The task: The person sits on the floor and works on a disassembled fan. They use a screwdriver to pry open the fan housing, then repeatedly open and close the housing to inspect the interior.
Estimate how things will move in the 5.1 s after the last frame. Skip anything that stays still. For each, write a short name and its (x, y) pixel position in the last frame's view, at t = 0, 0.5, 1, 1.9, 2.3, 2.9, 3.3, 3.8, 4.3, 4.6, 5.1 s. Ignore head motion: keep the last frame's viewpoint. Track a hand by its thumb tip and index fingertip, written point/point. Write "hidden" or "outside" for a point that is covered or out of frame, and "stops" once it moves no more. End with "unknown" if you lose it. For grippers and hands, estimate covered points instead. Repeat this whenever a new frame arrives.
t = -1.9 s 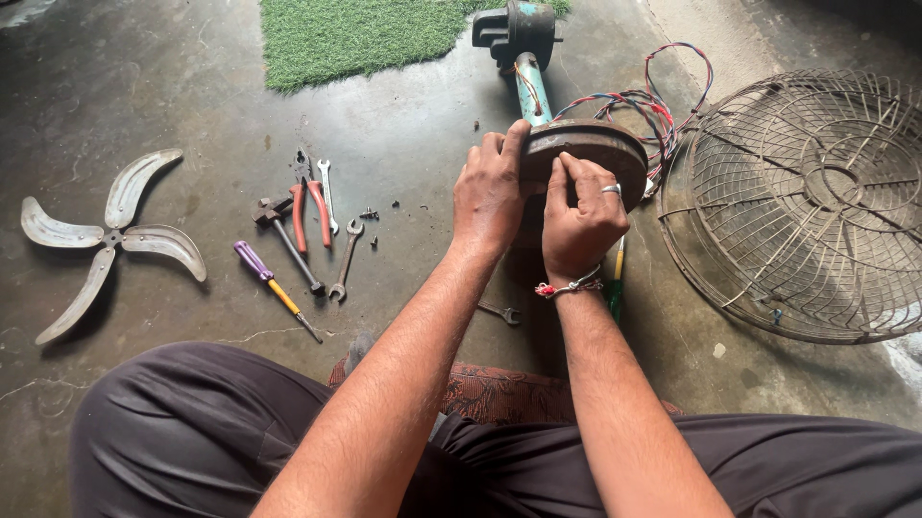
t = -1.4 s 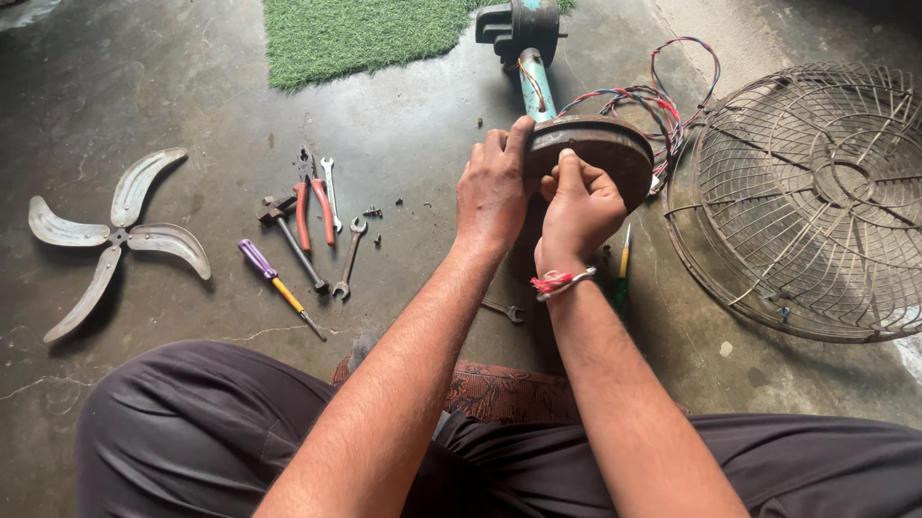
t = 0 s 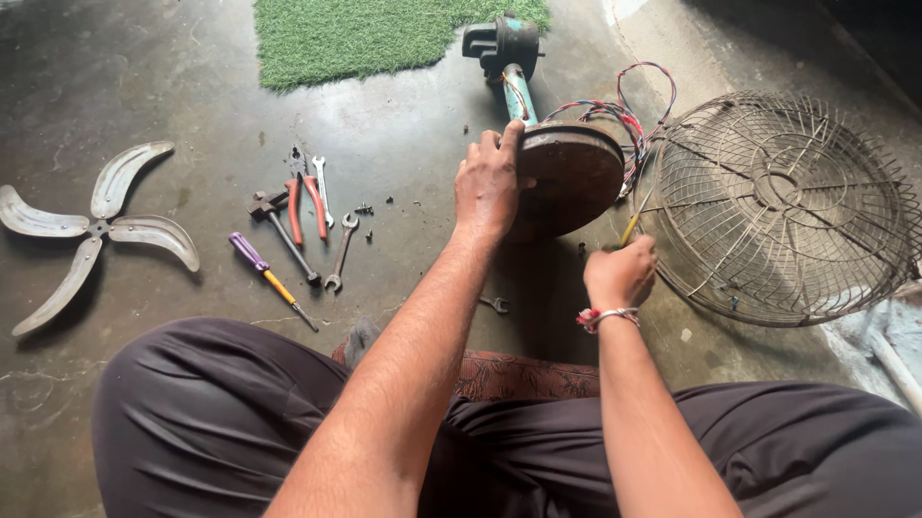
green-handled screwdriver with yellow shaft: (627, 237) (581, 225) (577, 217) (566, 217) (569, 218) (572, 214) (572, 216) (568, 211) (575, 210) (563, 214) (569, 217)
right hand: (608, 249)/(630, 245) (578, 229)/(586, 210) (574, 230)/(583, 207) (571, 218)/(567, 213) (557, 218)/(574, 218) (569, 210)/(567, 219) (571, 209)/(557, 226) (565, 212)/(566, 231) (565, 211)/(573, 226) (556, 202)/(551, 224) (567, 208)/(559, 228)

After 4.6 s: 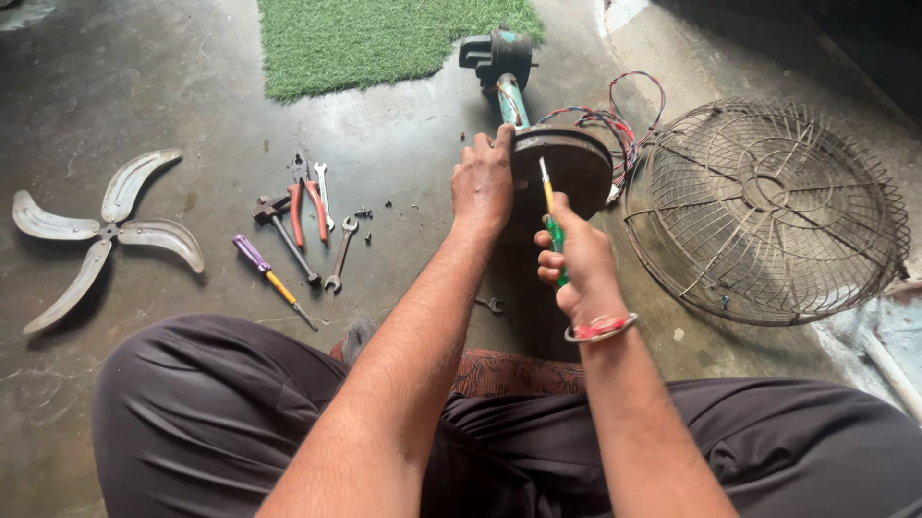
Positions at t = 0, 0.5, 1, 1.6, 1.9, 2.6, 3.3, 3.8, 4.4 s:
right hand: (546, 205)/(542, 227) (557, 212)/(550, 231) (564, 206)/(560, 229) (557, 207)/(557, 226) (557, 213)/(573, 222) (554, 218)/(556, 235) (555, 211)/(548, 229) (563, 214)/(552, 236) (554, 212)/(552, 232)

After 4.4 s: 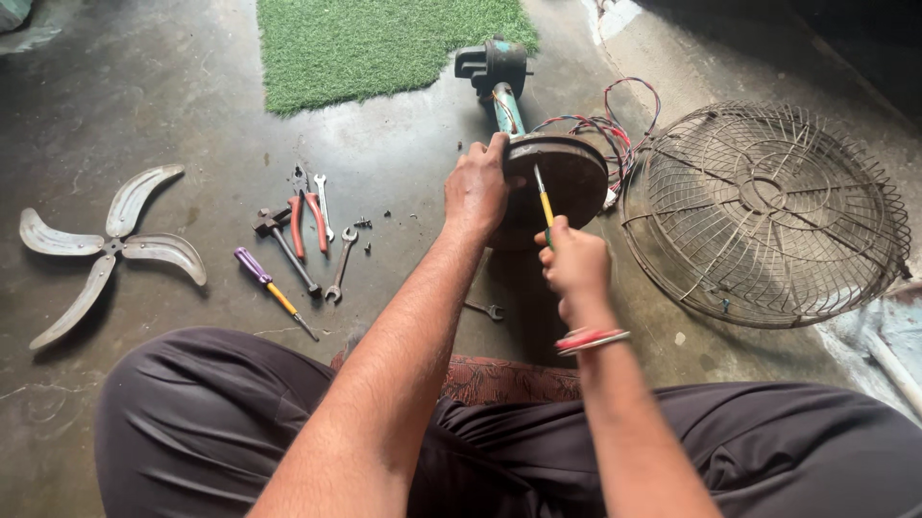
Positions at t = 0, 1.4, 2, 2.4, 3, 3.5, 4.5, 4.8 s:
left hand: (518, 180)/(502, 137) (519, 180)/(504, 139) (518, 182)/(502, 137) (514, 205)/(504, 148) (507, 183)/(504, 143) stops
right hand: (549, 216)/(547, 236) (561, 210)/(545, 234) (561, 216)/(543, 235) (561, 219)/(551, 235) (553, 226)/(564, 233) (554, 228)/(563, 233) (554, 219)/(555, 234) (558, 226)/(576, 223)

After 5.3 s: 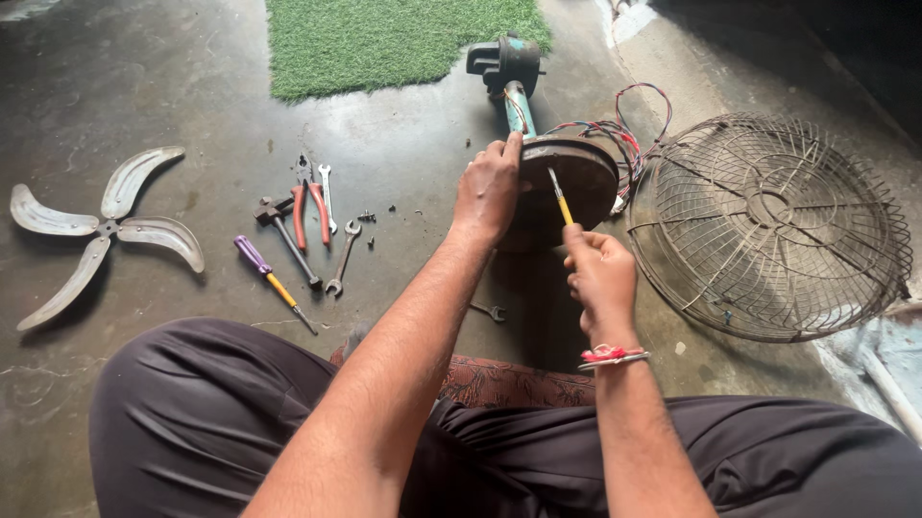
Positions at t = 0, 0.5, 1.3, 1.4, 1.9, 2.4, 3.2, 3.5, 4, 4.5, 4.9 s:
green-handled screwdriver with yellow shaft: (569, 222) (567, 230) (609, 251) (609, 253) (575, 269) (570, 307) stops
round rusty fan base cover: (555, 196) (554, 195) (555, 197) (554, 195) (554, 198) (557, 201) (557, 211) (529, 247) (454, 263) (444, 267) (438, 272)
left hand: (521, 183)/(515, 133) (523, 182)/(515, 132) (503, 183)/(511, 136) (508, 184)/(519, 142) (545, 187)/(543, 149) (539, 188)/(540, 154) (532, 196)/(520, 173) (484, 244)/(472, 219) (395, 228)/(397, 227) (387, 229)/(391, 231) (373, 225)/(380, 229)
right hand: (569, 230)/(569, 240) (577, 228)/(554, 252) (596, 252)/(604, 263) (596, 258)/(602, 268) (568, 269)/(594, 268) (588, 240)/(613, 231) (618, 219)/(622, 219) (601, 240)/(585, 257) (561, 251)/(564, 250) (525, 244)/(539, 247) (532, 244)/(540, 245)

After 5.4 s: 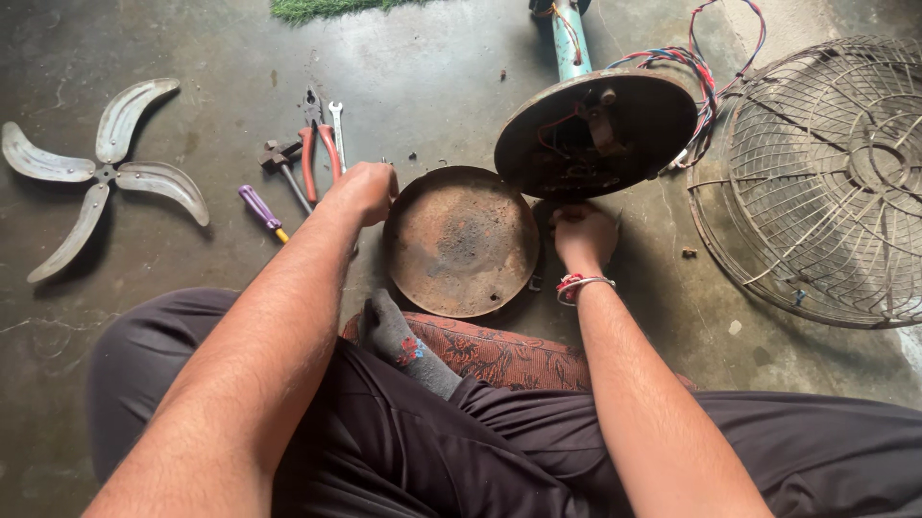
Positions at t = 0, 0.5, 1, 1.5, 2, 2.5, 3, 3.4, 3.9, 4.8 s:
round rusty fan base cover: (462, 242) (463, 248) (445, 221) (473, 245) (515, 256) (536, 231) (628, 241) (616, 175) (592, 149) (603, 140)
small metal screw: hidden hidden hidden (553, 227) (574, 229) hidden hidden hidden hidden (696, 146)
left hand: (380, 204)/(395, 195) (405, 219)/(383, 243) (370, 193)/(362, 199) (411, 190)/(391, 213) (438, 226)/(443, 244) (443, 208)/(452, 231) (609, 291)/(580, 249) (562, 194)/(573, 160) (540, 126)/(535, 94) (553, 115)/(523, 110)
right hand: (562, 214)/(560, 217) (553, 222)/(551, 224) (542, 231)/(539, 231) (559, 229)/(559, 222) (584, 235)/(579, 227) (615, 229)/(620, 253) (681, 207)/(681, 245) (692, 157)/(674, 172) (693, 148)/(688, 150) (707, 141)/(700, 150)

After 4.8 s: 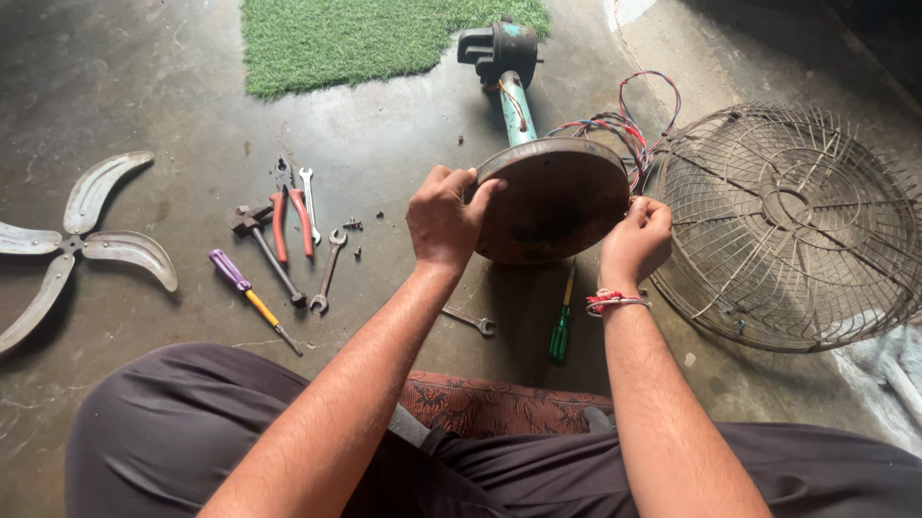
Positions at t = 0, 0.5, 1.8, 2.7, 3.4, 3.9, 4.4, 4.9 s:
small metal screw: (631, 201) (628, 205) hidden (625, 211) (564, 173) (543, 166) stops
left hand: (498, 185)/(471, 180) (500, 182)/(471, 180) (496, 190)/(479, 192) (498, 189)/(456, 163) (496, 186)/(468, 169) (495, 190)/(467, 173) (495, 193)/(459, 172) (496, 194)/(449, 171)
right hand: (640, 198)/(635, 205) (639, 201)/(634, 209) (639, 204)/(635, 211) (636, 210)/(629, 220) (567, 180)/(575, 169) (545, 167)/(555, 162) stops

